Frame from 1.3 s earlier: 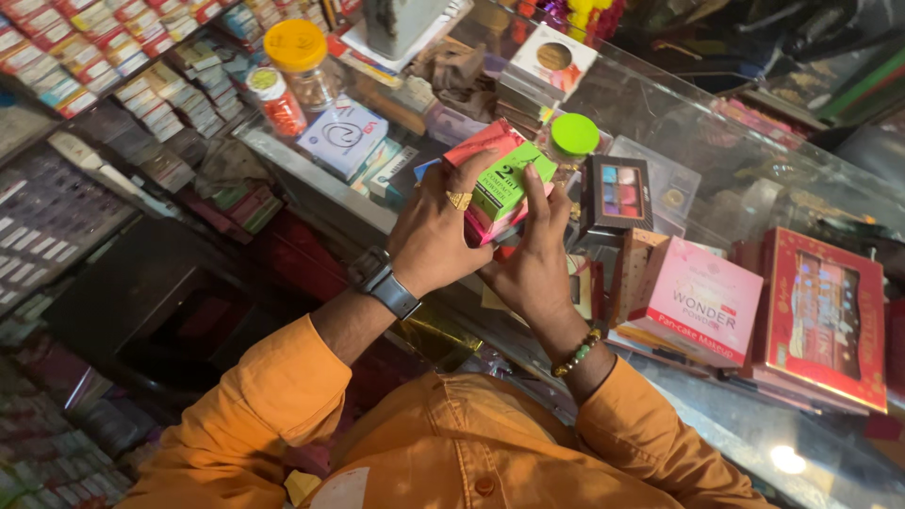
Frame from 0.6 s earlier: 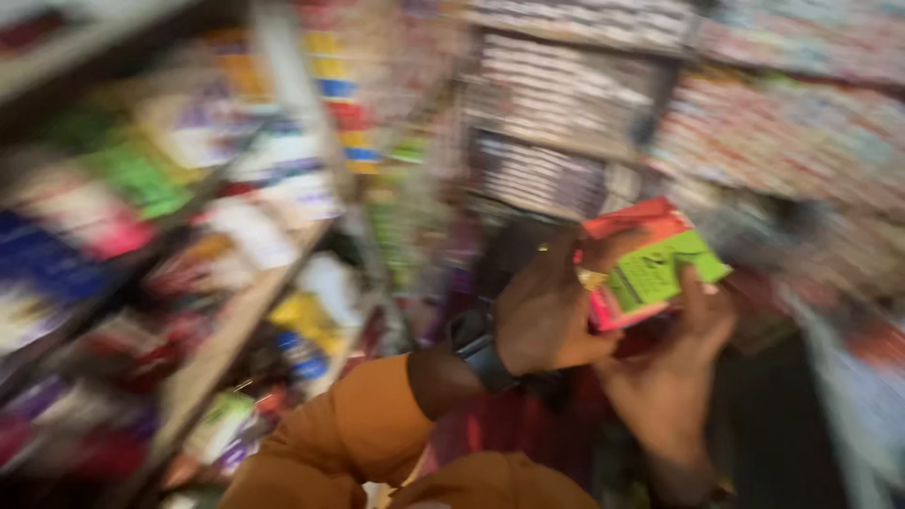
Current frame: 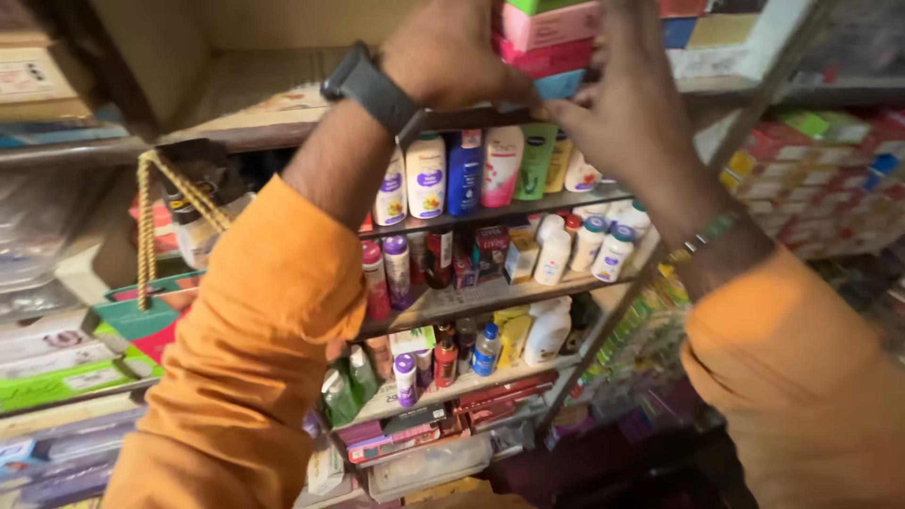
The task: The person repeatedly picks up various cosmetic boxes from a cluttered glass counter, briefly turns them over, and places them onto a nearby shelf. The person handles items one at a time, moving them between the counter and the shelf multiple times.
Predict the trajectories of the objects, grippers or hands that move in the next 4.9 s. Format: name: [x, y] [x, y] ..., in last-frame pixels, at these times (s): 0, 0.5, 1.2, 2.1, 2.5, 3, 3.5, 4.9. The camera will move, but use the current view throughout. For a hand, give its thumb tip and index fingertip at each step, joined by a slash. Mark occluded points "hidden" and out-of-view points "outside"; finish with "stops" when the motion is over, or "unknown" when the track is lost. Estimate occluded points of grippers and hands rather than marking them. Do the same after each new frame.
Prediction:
stack of green, pink and blue cosmetic boxes: [547, 40] [491, 36] [502, 19] hidden hidden hidden hidden hidden
left hand: [529, 107]/[513, 40] [473, 76]/[469, 47] [507, 45]/outside outside outside unknown
right hand: [547, 106]/outside [504, 74]/outside [512, 70]/outside outside outside unknown

